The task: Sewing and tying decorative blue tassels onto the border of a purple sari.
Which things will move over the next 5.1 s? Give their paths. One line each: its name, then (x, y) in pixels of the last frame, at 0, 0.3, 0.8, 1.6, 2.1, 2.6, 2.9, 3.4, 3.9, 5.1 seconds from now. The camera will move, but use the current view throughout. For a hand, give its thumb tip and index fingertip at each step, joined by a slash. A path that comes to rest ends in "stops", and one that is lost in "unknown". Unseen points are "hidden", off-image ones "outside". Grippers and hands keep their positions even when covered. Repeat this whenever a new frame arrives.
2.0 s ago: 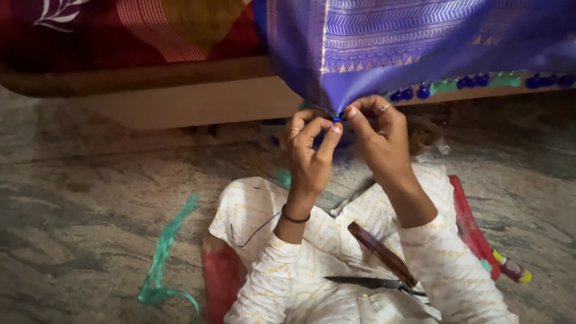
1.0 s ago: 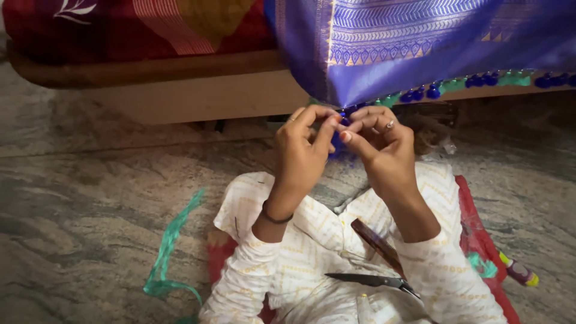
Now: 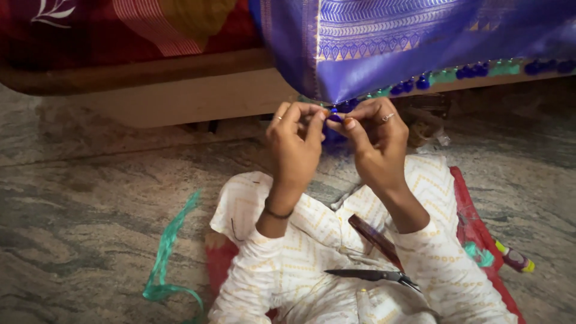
black-handled scissors: (385, 275) (385, 275) (385, 275) (385, 275) (385, 275) (385, 275) (385, 275) (415, 264) (417, 191) (429, 171)
brown comb: (378, 241) (378, 241) (378, 241) (378, 241) (378, 241) (378, 241) (384, 228) (404, 231) stops
purple sari: (400, 40) (396, 36) (395, 29) (409, 29) (432, 33) (451, 39) (392, 51) (383, 67) (391, 67) (425, 32)
small blue tassel: (335, 121) (336, 118) (330, 122) (339, 116) (352, 124) (354, 125) (344, 95) (343, 101) (348, 90) (336, 101)
left hand: (322, 113)/(321, 113) (331, 117)/(332, 119) (324, 119)/(320, 115) (327, 116)/(329, 114) (321, 109)/(338, 120) (335, 107)/(338, 125) (343, 101)/(333, 82) (323, 99)/(322, 99) (322, 101)/(324, 102) (323, 94)/(324, 92)
right hand: (348, 118)/(353, 119) (346, 124)/(348, 122) (341, 115)/(339, 106) (341, 120)/(344, 111) (366, 102)/(364, 100) (363, 111)/(365, 109) (386, 243)/(389, 243) (439, 290)/(423, 272) (429, 248)/(431, 248) (423, 210)/(430, 215)

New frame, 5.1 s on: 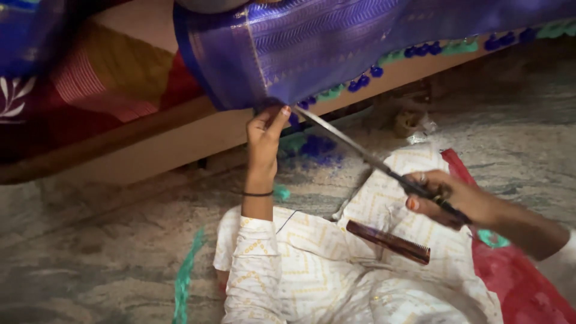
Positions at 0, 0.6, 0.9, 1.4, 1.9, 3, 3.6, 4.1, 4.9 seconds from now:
black-handled scissors: (385, 169) (401, 133) (390, 124) (383, 125) (388, 127) (383, 250) stops
purple sari: (337, 43) (287, 84) (280, 90) (284, 83) (299, 74) (299, 74) (302, 74) (310, 60) (313, 53)
small blue tassel: (292, 117) (290, 125) (290, 127) (291, 125) (282, 110) (282, 110) (273, 123) (291, 118) (286, 116)
blue silk thread bundle with needle: hidden hidden hidden hidden hidden (359, 163) (369, 164) (363, 175) (360, 184)
left hand: (285, 110)/(287, 107) (294, 128)/(306, 128) (296, 130)/(309, 131) (297, 132)/(307, 137) (298, 126)/(307, 126) (270, 124)/(264, 125) (272, 122)/(272, 115) (291, 118)/(290, 111) (299, 118)/(285, 102)
right hand: (404, 202)/(414, 205) (438, 186)/(452, 158) (434, 172)/(433, 131) (430, 169)/(434, 137) (427, 171)/(441, 153) (372, 174)/(365, 169) (370, 176)/(367, 174) (370, 178)/(368, 177) (365, 188)/(363, 187)

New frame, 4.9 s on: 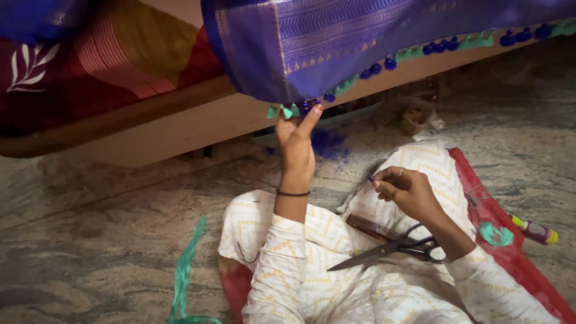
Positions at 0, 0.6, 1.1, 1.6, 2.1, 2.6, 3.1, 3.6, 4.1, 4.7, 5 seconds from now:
purple sari: (356, 38) (343, 48) (326, 45) (290, 83) (272, 101) (273, 103) (277, 100) (240, 96) (251, 107) (257, 116) (263, 113)
blue silk thread bundle with needle: (372, 180) (356, 179) (335, 168) (266, 136) (266, 146) (267, 148) (270, 149) (267, 154) (268, 150) (268, 154) (267, 148)
left hand: (318, 110)/(303, 93) (253, 113)/(258, 110) (258, 118)/(262, 119) (258, 131)/(259, 131) (256, 138)/(256, 137) (256, 139)/(259, 139) (258, 139)/(260, 140) (260, 145)/(262, 129) (265, 134)/(276, 129) (264, 138)/(276, 135) (264, 139)/(278, 135)
right hand: (378, 184)/(375, 183) (357, 178)/(358, 176) (335, 174)/(334, 170) (275, 133)/(268, 127) (270, 129)/(265, 126) (270, 129)/(266, 126) (268, 130)/(266, 126) (267, 142)/(266, 134) (266, 125)/(259, 124) (268, 114)/(266, 111) (270, 111)/(271, 107)

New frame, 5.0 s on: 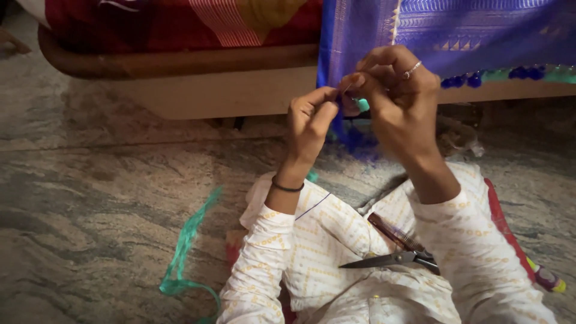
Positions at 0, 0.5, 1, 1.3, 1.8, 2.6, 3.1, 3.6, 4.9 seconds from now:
brown comb: (396, 236) (396, 236) (396, 236) (396, 236) (396, 236) (396, 236) (396, 236) (396, 236) (394, 164)
purple sari: (445, 34) (472, 38) (482, 38) (446, 40) (446, 43) (452, 37) (454, 39) (440, 41) (403, 69)
blue silk thread bundle with needle: (338, 112) (342, 91) (345, 80) (340, 122) (335, 120) (343, 114) (351, 125) (333, 119) (345, 111)
left hand: (333, 105)/(348, 104) (331, 103)/(348, 104) (334, 106)/(346, 99) (328, 110)/(322, 102) (331, 113)/(320, 117) (336, 97)/(351, 101) (344, 109)/(350, 105) (329, 115)/(338, 113) (344, 90)/(356, 91)
right hand: (360, 73)/(365, 69) (380, 27)/(388, 24) (386, 21)/(394, 15) (373, 158)/(367, 157) (341, 106)/(334, 106) (345, 123)/(336, 127) (364, 166)/(353, 166) (345, 104)/(337, 100) (395, 174)/(389, 152)

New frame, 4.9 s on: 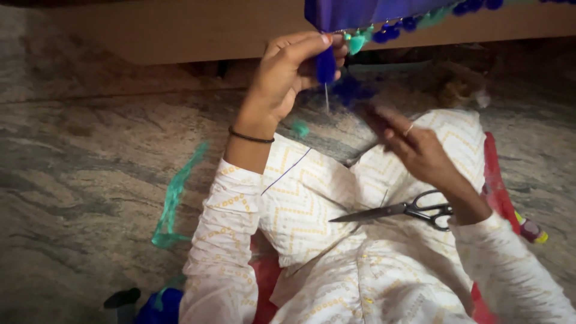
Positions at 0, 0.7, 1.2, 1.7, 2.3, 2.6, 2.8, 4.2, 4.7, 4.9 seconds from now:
brown comb: (378, 124) (356, 66) (354, 110) (379, 54) (327, 206) (326, 234) stops
purple sari: (392, 9) outside outside outside outside outside outside outside outside outside
blue silk thread bundle with needle: (326, 65) (320, 70) (319, 77) (321, 72) (319, 64) (326, 68) (331, 56) (315, 63) (313, 61) (312, 58)
left hand: (323, 39)/(339, 41) (316, 45)/(328, 49) (315, 52)/(329, 57) (323, 56)/(330, 61) (322, 70)/(330, 73) (326, 71)/(326, 73) (312, 68)/(311, 66) (319, 66)/(325, 67) (316, 63)/(319, 66) (316, 62)/(320, 63)
right hand: (384, 137)/(378, 114) (367, 82)/(351, 74) (369, 118)/(359, 106) (369, 82)/(356, 77) (336, 173)/(329, 168) (329, 50)/(323, 46) (328, 58)/(318, 62) outside outside outside

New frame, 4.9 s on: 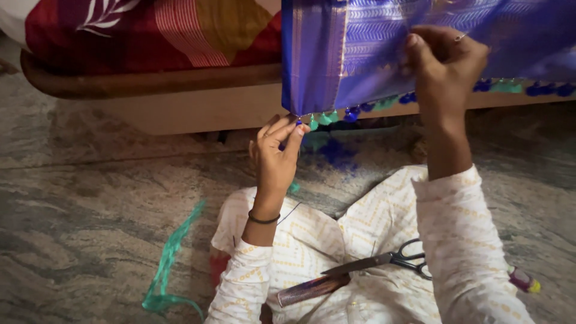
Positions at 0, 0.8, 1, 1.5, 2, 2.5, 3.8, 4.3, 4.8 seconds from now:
purple sari: (396, 50) (399, 43) (397, 48) (396, 51) (411, 42) (412, 43) (405, 54) stops
right hand: (415, 32)/(412, 25) (399, 55)/(395, 51) (433, 41)/(429, 32) (421, 10)/(418, 2) (417, 71)/(417, 66) (413, 163)/(410, 163) (439, 270)/(425, 278) (453, 219)/(438, 207) unknown

